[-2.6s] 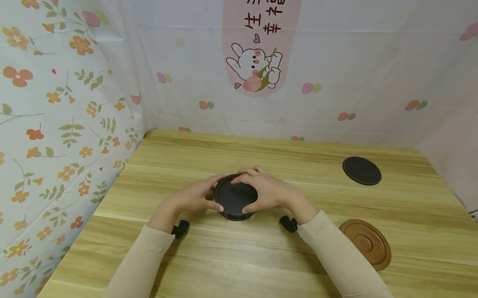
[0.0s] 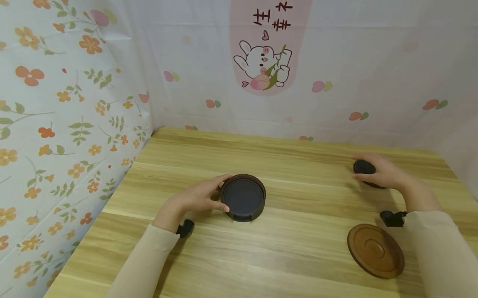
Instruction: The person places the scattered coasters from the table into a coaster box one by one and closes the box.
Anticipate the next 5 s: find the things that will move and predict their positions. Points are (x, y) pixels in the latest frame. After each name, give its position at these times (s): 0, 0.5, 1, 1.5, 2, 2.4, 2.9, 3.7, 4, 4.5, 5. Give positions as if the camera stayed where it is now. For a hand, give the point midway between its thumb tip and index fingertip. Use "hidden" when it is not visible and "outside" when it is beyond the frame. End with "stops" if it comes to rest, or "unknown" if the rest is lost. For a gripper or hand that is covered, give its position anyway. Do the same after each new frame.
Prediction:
black round coaster: (370, 173) (371, 174) (370, 172) (370, 172) (370, 174) (369, 176) (364, 178) (349, 170) (340, 168) (322, 168) (304, 170)
right hand: (355, 167) (365, 170) (368, 174) (367, 173) (366, 174) (367, 176) (362, 180) (347, 173) (338, 172) (320, 173) (303, 176)

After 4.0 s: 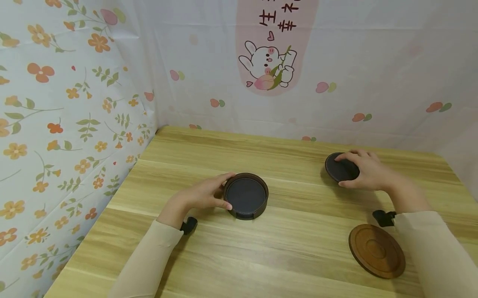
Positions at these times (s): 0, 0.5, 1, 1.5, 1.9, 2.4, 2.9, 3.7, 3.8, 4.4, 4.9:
black round coaster: (343, 168) (325, 168) (307, 170) (285, 175) (266, 181) (249, 189) (243, 192) stops
right hand: (340, 173) (323, 174) (306, 176) (284, 182) (265, 189) (247, 196) (242, 201) (242, 199) (243, 199) (273, 197) (298, 199)

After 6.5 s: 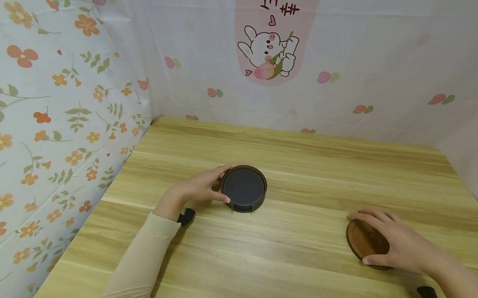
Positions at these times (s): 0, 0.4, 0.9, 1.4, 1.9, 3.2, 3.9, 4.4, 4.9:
brown wooden round coaster: (373, 243) (376, 244) (377, 243) (371, 235) (353, 223) (297, 193) (269, 186) (252, 185) (242, 183)
right hand: (358, 238) (363, 245) (360, 242) (353, 232) (339, 222) (292, 197) (263, 190) (247, 188) (237, 188)

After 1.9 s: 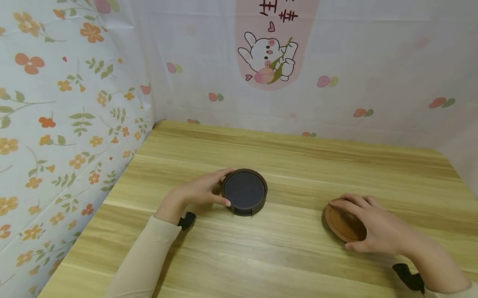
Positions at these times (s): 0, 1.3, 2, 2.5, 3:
brown wooden round coaster: (347, 224) (293, 195) (266, 189) (250, 187) (240, 185)
right hand: (339, 226) (292, 200) (263, 193) (247, 192) (237, 191)

